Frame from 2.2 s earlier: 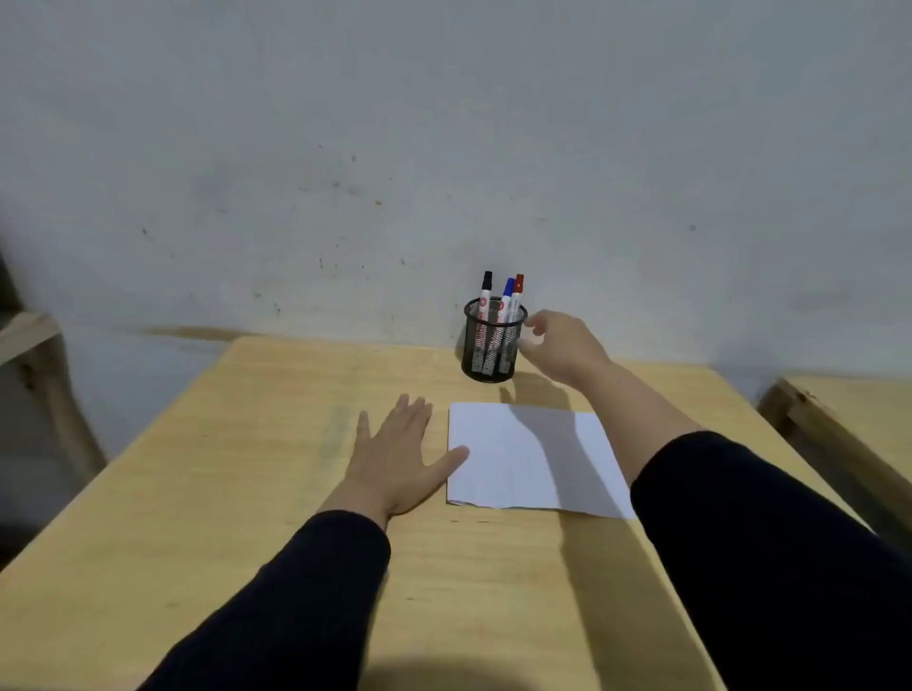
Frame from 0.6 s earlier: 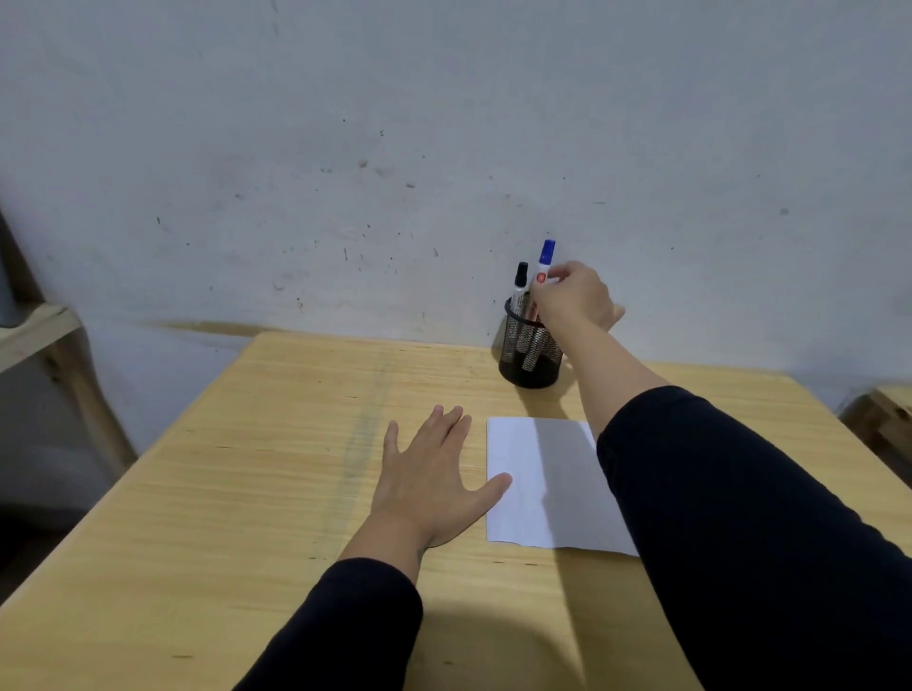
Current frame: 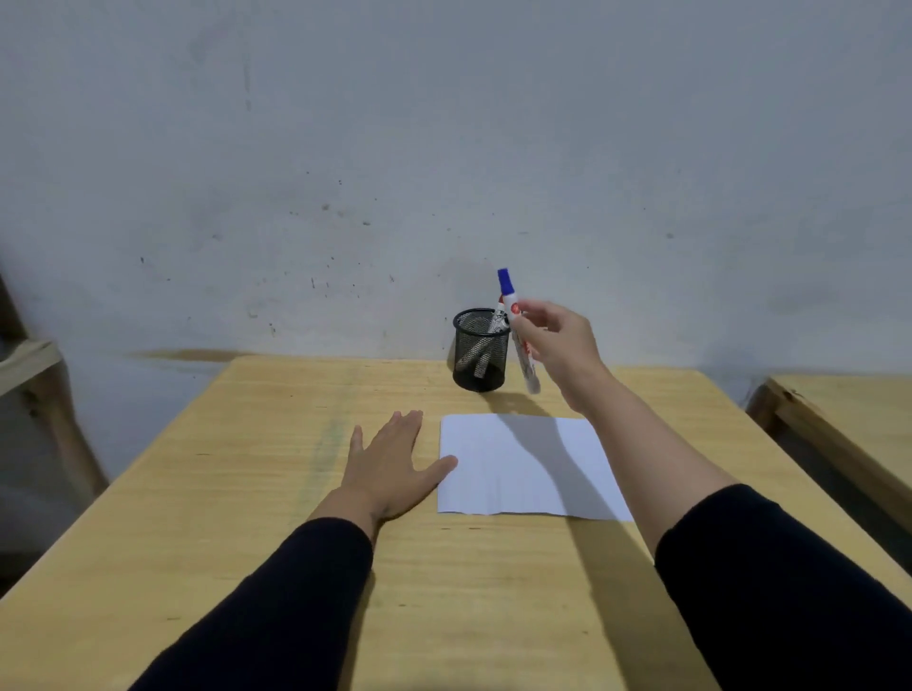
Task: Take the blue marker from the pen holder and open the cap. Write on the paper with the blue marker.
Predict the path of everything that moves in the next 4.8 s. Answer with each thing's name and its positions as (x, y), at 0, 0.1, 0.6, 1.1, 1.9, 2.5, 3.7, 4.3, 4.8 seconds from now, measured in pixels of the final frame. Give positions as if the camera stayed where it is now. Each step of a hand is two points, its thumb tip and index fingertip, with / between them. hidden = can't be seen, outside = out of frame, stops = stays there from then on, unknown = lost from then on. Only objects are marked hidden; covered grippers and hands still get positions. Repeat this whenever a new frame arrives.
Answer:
blue marker: (519, 331) (520, 351) (506, 354) (541, 358) (521, 364) (489, 385) (505, 377) (529, 367) (543, 345)
blue marker cap: (504, 281) (496, 306) (469, 342) (479, 381) (421, 424) (422, 425) (422, 425) (431, 398) (466, 377)
left hand: (452, 451)/(421, 406) (450, 411)/(429, 365) (462, 331)/(461, 329) (453, 376)/(460, 390) (433, 415)/(410, 380) (451, 439)/(402, 397) (453, 438)/(406, 399) (432, 401)/(435, 396) (468, 386)/(469, 365)
right hand: (512, 313)/(507, 304) (510, 333)/(502, 327) (526, 346)/(522, 342) (519, 359)/(509, 370) (499, 363)/(491, 374) (450, 379)/(450, 392) (470, 371)/(466, 393) (512, 351)/(480, 378) (520, 340)/(492, 364)

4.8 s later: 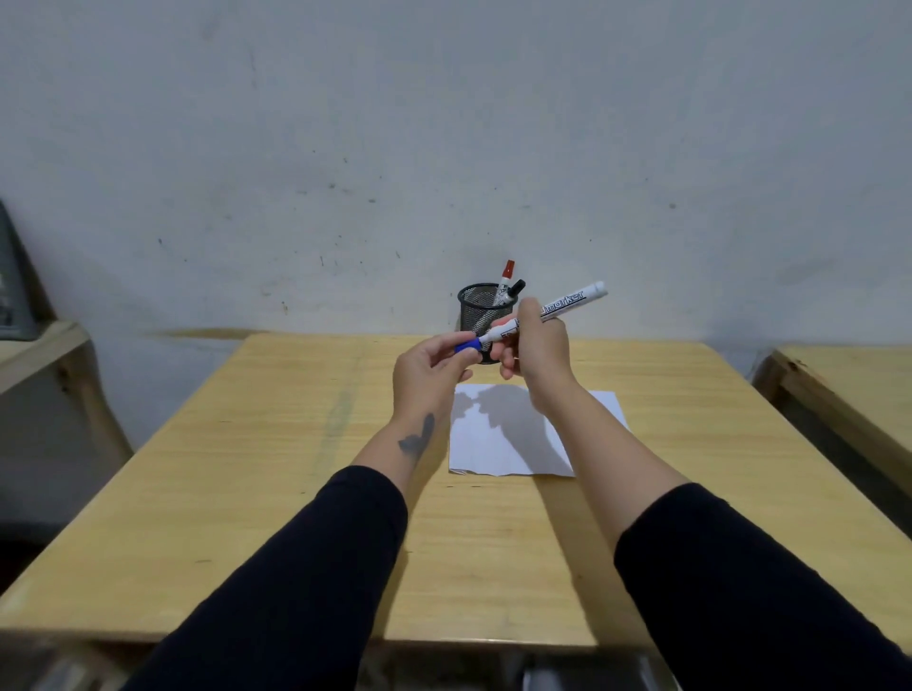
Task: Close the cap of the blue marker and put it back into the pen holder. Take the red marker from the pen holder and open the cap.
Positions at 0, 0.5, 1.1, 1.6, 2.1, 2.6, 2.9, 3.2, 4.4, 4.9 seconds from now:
blue marker: (543, 312) (523, 332) (481, 331) (480, 267) (471, 311) stops
blue marker cap: (469, 345) (470, 358) (455, 327) (490, 234) (463, 275) stops
red marker: (499, 299) (499, 299) (499, 299) (499, 299) (499, 299) (477, 285) (476, 276) (486, 204) (534, 332) (541, 326)
red marker cap: (509, 268) (509, 268) (509, 268) (505, 267) (500, 267) (496, 266) (495, 257) (509, 180) (490, 320) (487, 339)
left hand: (471, 354)/(472, 333) (473, 366)/(476, 349) (459, 357)/(429, 322) (456, 413)/(418, 376) (458, 414)/(419, 376) (459, 412)/(418, 372) (459, 413)/(420, 372) (459, 414)/(419, 375) (491, 318)/(490, 315) (477, 333)/(487, 347)
right hand: (521, 309)/(494, 331) (507, 324)/(487, 355) (493, 325)/(489, 323) (483, 259)/(486, 258) (491, 278)/(492, 275) (489, 283)/(494, 291) (486, 268)/(489, 269) (501, 204)/(506, 197) (530, 315)/(512, 344) (528, 318)/(515, 333)

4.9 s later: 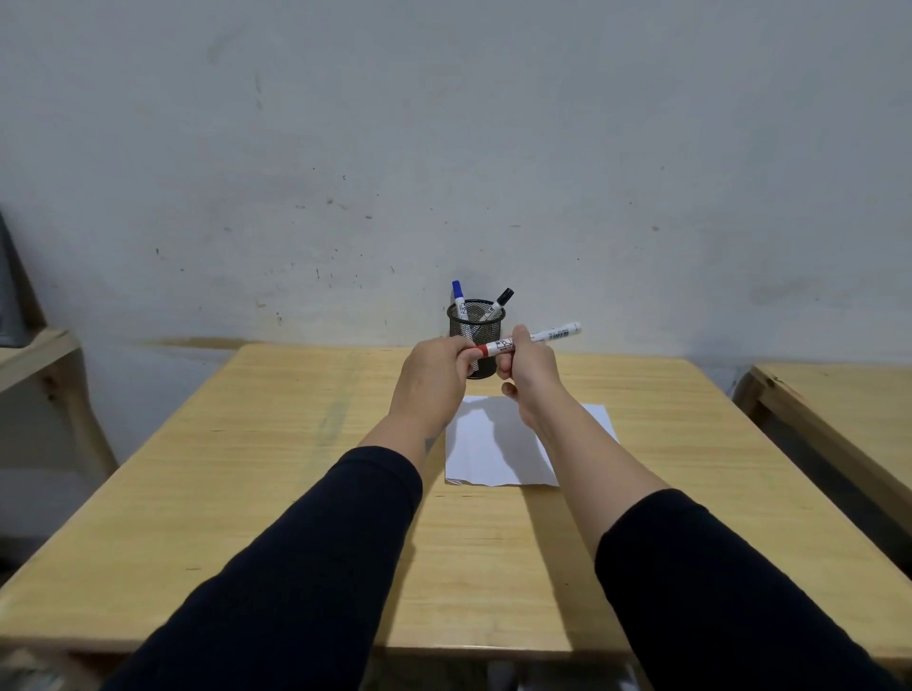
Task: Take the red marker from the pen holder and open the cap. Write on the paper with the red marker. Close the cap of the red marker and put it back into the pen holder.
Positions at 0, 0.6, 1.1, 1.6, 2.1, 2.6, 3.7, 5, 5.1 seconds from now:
red marker: (530, 339) (510, 344) (484, 367) (484, 370) (484, 367) (501, 360) (534, 328) (490, 271) (480, 294)
red marker cap: (479, 352) (446, 391) (423, 419) (423, 419) (423, 419) (422, 418) (475, 358) (499, 235) (487, 262)
left hand: (469, 346)/(478, 360) (430, 411)/(428, 407) (454, 426)/(414, 390) (455, 427)/(414, 388) (454, 427)/(414, 388) (434, 415)/(433, 391) (474, 364)/(478, 355) (461, 435)/(420, 392) (461, 434)/(420, 391)
right hand: (518, 332)/(505, 347) (503, 340)/(495, 354) (463, 370)/(457, 375) (467, 372)/(464, 392) (463, 376)/(462, 394) (493, 350)/(467, 375) (512, 324)/(495, 349) (492, 263)/(497, 255) (482, 283)/(486, 278)

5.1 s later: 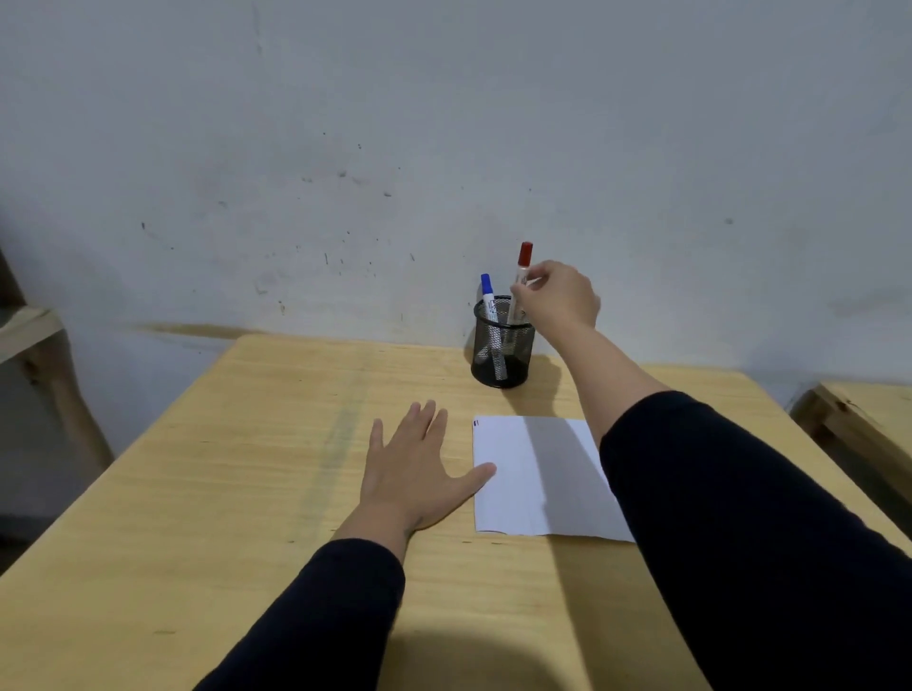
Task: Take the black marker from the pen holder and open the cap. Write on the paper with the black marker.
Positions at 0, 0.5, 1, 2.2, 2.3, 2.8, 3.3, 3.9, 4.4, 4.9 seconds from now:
red marker: (517, 293) (510, 322) stops
red marker cap: (524, 254) (501, 281) stops
black marker: (504, 338) (504, 338) (539, 278) (593, 366) (602, 373) (604, 348) (535, 382) (533, 388) (531, 387) (553, 391)
black marker cap: (541, 295) (541, 295) (555, 238) (506, 342) (514, 355) (459, 403) (455, 432) stops
left hand: (488, 460)/(440, 402) (489, 460)/(440, 400) (489, 462)/(440, 401) (497, 331)/(498, 327) (507, 347)/(507, 346) (450, 404)/(450, 411) (485, 435)/(455, 404) (489, 442)/(457, 401) (489, 443)/(457, 402) (455, 431)/(451, 429)
right hand: (518, 279)/(522, 273) (531, 294)/(562, 292) (551, 251)/(554, 247) (554, 337)/(533, 372) (557, 337)/(536, 365) (566, 329)/(552, 346) (492, 372)/(491, 379) (503, 383)/(497, 407) (503, 386)/(497, 405) (533, 364)/(509, 391)

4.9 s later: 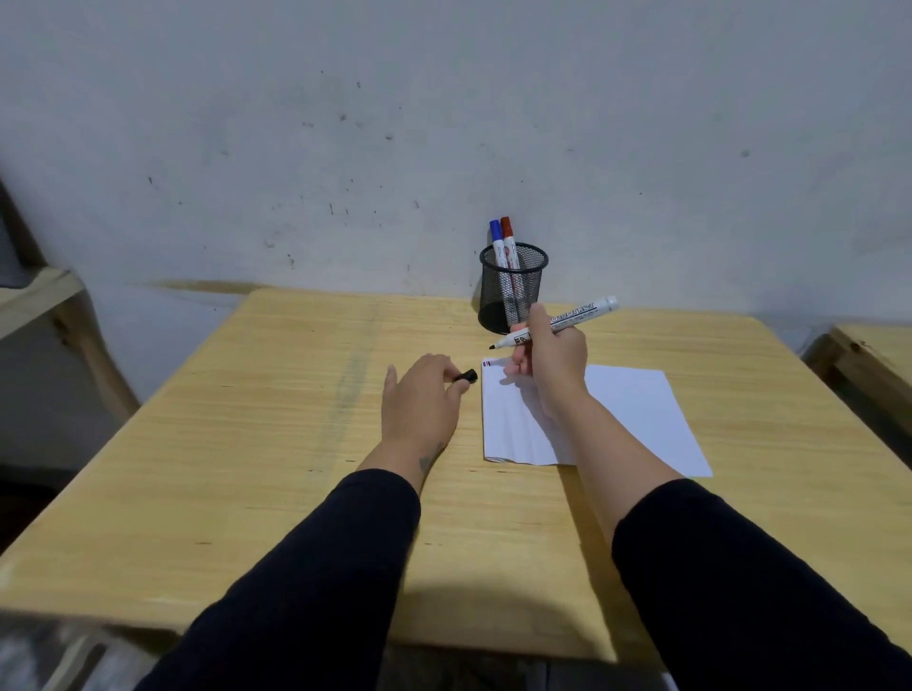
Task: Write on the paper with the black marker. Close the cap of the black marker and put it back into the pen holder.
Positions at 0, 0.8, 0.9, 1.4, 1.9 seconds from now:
black marker: (554, 323) (605, 261) (601, 270) (553, 264) (566, 198)
black marker cap: (466, 378) (528, 295) (526, 295) (492, 283) (577, 150)
left hand: (462, 374)/(459, 373) (524, 298)/(528, 285) (518, 300)/(527, 289) (486, 283)/(492, 281) (503, 391)/(459, 347)
right hand: (537, 307)/(514, 333) (578, 258)/(560, 277) (573, 269)/(559, 284) (554, 287)/(549, 266) (563, 187)/(566, 180)

